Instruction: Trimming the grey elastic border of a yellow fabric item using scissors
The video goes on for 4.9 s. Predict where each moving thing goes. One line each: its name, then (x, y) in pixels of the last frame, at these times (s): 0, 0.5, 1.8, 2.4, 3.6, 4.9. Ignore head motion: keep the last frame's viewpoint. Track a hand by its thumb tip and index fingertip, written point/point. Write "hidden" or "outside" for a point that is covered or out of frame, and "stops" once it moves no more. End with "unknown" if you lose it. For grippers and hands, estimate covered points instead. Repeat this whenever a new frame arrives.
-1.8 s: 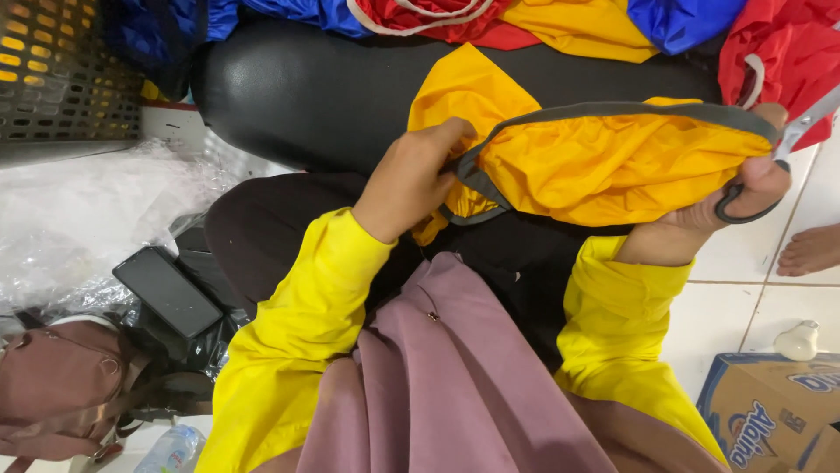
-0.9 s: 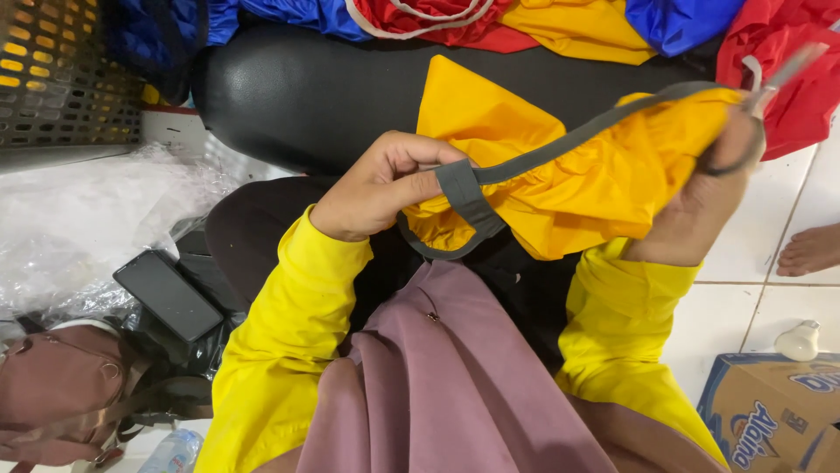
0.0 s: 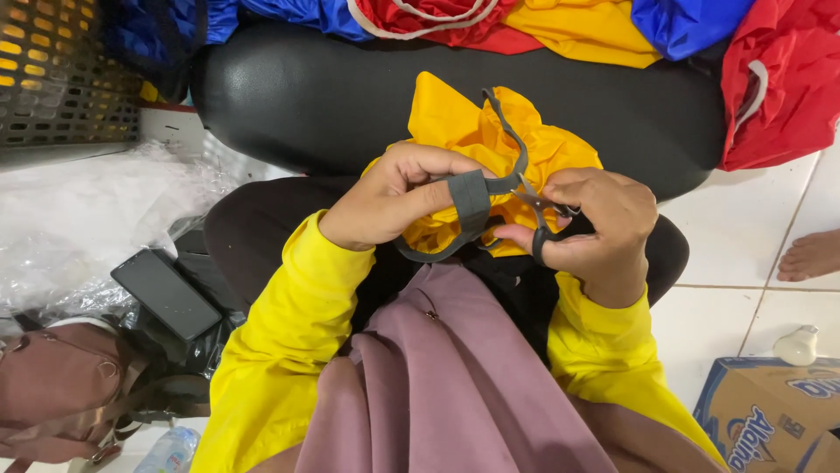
yellow fabric cover with grey elastic border: (492, 158) (493, 161) (491, 161) (500, 160) (524, 153) (448, 89)
black-handled scissors: (541, 210) (537, 213) (560, 226) (600, 189) (664, 192) (502, 209)
left hand: (471, 187)/(502, 180) (474, 190)/(505, 182) (475, 199)/(506, 194) (480, 197)/(514, 206) (473, 152)/(483, 154) (477, 175)/(435, 136)
right hand: (494, 212)/(543, 192) (497, 209)/(537, 196) (504, 221)/(551, 204) (552, 193)/(589, 173) (601, 233)/(661, 171) (465, 196)/(521, 205)

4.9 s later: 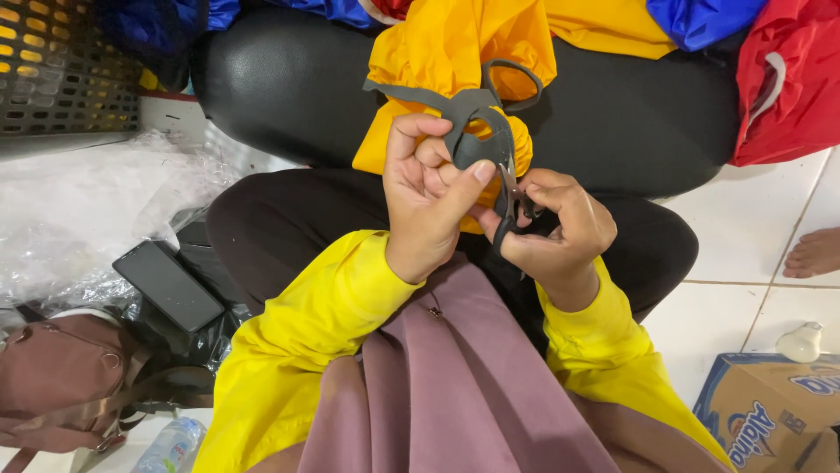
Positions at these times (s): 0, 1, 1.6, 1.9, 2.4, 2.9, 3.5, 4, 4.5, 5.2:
yellow fabric cover with grey elastic border: (457, 81) (449, 81) (451, 80) (453, 77) (455, 77) (455, 80) (456, 80) (453, 85) (454, 90) (491, 117)
black-handled scissors: (509, 205) (511, 202) (518, 204) (518, 199) (520, 198) (522, 200) (528, 204) (529, 204) (616, 179) (577, 206)
left hand: (485, 171)/(441, 130) (486, 169)/(438, 134) (495, 177)/(451, 130) (494, 173)/(455, 118) (492, 166)/(397, 69) (500, 174)/(444, 74) (503, 175)/(473, 77) (499, 171)/(471, 76) (499, 177)/(467, 79) (532, 232)/(539, 138)
right hand: (472, 192)/(529, 201) (488, 184)/(530, 204) (493, 190)/(535, 210) (492, 183)/(534, 202) (476, 205)/(546, 200) (481, 206)/(547, 201) (487, 200)/(547, 204) (492, 194)/(544, 206) (576, 194)/(599, 166) (532, 218)/(539, 181)

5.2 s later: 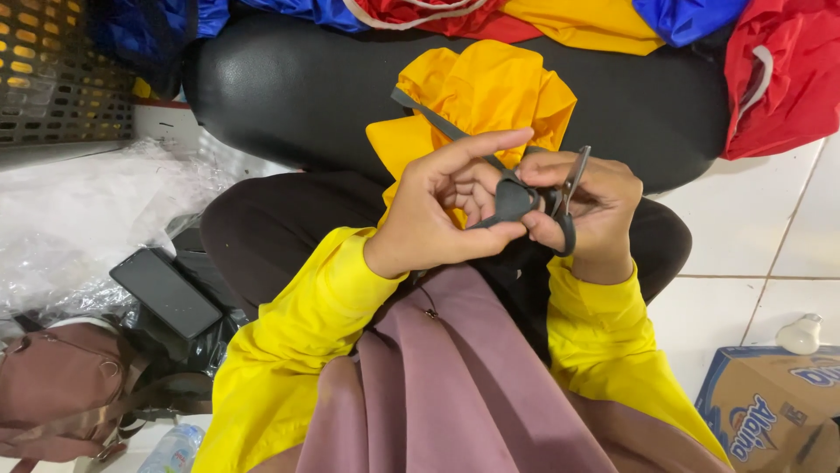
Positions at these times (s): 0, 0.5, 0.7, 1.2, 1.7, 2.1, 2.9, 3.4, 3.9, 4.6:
yellow fabric cover with grey elastic border: (479, 116) (490, 119) (486, 113) (486, 119) (474, 80) (474, 81) (473, 85) (509, 131) (544, 143) (540, 114)
black-handled scissors: (567, 202) (584, 186) (599, 181) (533, 205) (512, 197) (516, 193) (543, 203) (657, 175) (764, 141) (731, 131)
left hand: (522, 229)/(526, 135) (515, 202)/(516, 168) (504, 180)/(515, 122) (486, 154)/(474, 89) (481, 162)/(459, 97) (490, 170)/(472, 106) (487, 164)/(468, 102) (492, 213)/(512, 173) (441, 166)/(447, 167) (396, 98)/(390, 84)
right hand: (523, 215)/(530, 178) (537, 185)/(555, 162) (540, 182)/(580, 150) (479, 235)/(541, 185) (464, 207)/(529, 183) (484, 187)/(530, 185) (481, 223)/(545, 177) (592, 192)/(611, 182) (736, 136)/(727, 166) (681, 115)/(699, 122)

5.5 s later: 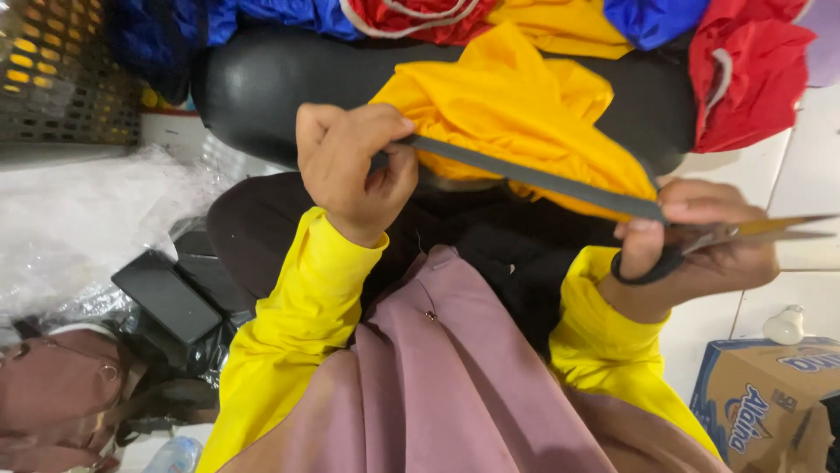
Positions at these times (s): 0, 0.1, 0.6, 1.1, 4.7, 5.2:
yellow fabric cover with grey elastic border: (505, 125) (503, 162) (460, 411) outside (503, 362) (525, 396)
black-handled scissors: (709, 239) (721, 280) outside outside outside outside
left hand: (373, 129)/(405, 127) (357, 149)/(393, 141) (332, 418)/(339, 399) outside outside (422, 398)/(453, 388)
right hand: (647, 208)/(670, 205) (648, 248)/(678, 251) (769, 451)/(784, 454) outside outside outside/(717, 466)

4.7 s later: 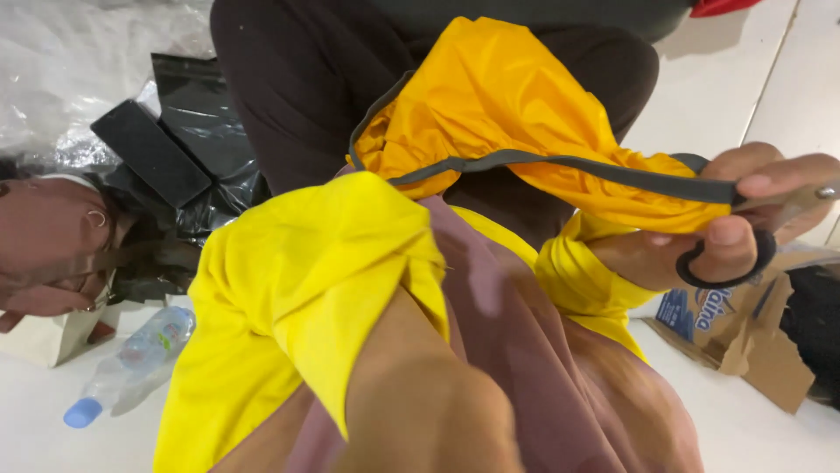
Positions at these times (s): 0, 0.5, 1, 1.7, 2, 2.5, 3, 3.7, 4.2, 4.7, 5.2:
yellow fabric cover with grey elastic border: (505, 131) (528, 140) (511, 138) (483, 102) (475, 89) (482, 115) (488, 133) (484, 132) (470, 119) stops
black-handled scissors: (761, 221) (782, 226) (782, 156) (696, 191) (525, 181) (632, 170) (628, 166) (576, 245) (537, 217) (537, 208) (654, 153)
left hand: (803, 426)/(831, 326) (424, 143)/(456, 120) (427, 158)/(429, 161) (472, 111)/(505, 96) (484, 131)/(511, 26) (483, 180)/(507, 146) (497, 215)/(517, 195) (472, 220)/(530, 195) (481, 200)/(540, 175) (476, 192)/(537, 160) (467, 192)/(526, 137)
right hand: (724, 220)/(751, 190) (738, 224)/(709, 215) (735, 144)/(751, 119) (633, 169)/(675, 142) (481, 184)/(524, 148) (584, 154)/(602, 153) (582, 154)/(596, 149) (532, 284)/(566, 212) (497, 241)/(544, 193) (501, 221)/(540, 188) (577, 177)/(672, 117)

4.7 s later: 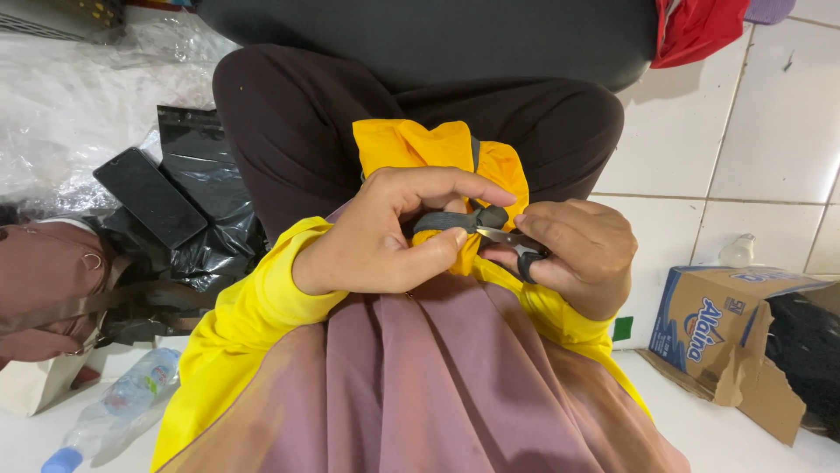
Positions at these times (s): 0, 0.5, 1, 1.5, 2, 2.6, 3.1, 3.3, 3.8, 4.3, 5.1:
yellow fabric cover with grey elastic border: (446, 168) (449, 173) (465, 177) (466, 183) (467, 171) (460, 168) (459, 169) (459, 169) (458, 166) (494, 184) (431, 139)
black-handled scissors: (517, 244) (618, 195) (586, 262) (588, 217) (530, 237) (525, 233) (525, 232) (524, 232) (523, 226) (631, 233) (632, 193)
left hand: (457, 233)/(511, 204) (449, 233)/(499, 184) (474, 230)/(492, 194) (486, 209)/(429, 241) (488, 203)/(441, 239) (480, 193)/(443, 232) (480, 197)/(449, 238) (481, 196)/(450, 237) (481, 191)/(460, 238) (454, 214)/(483, 170) (348, 225)/(372, 241)
right hand: (484, 257)/(520, 226) (551, 216)/(633, 163) (535, 280)/(550, 256) (524, 232)/(564, 199) (499, 238)/(535, 216) (516, 221)/(534, 212) (511, 225)/(534, 212) (510, 224)/(533, 212) (502, 222)/(522, 207) (578, 248)/(595, 206) (583, 202)/(633, 158)

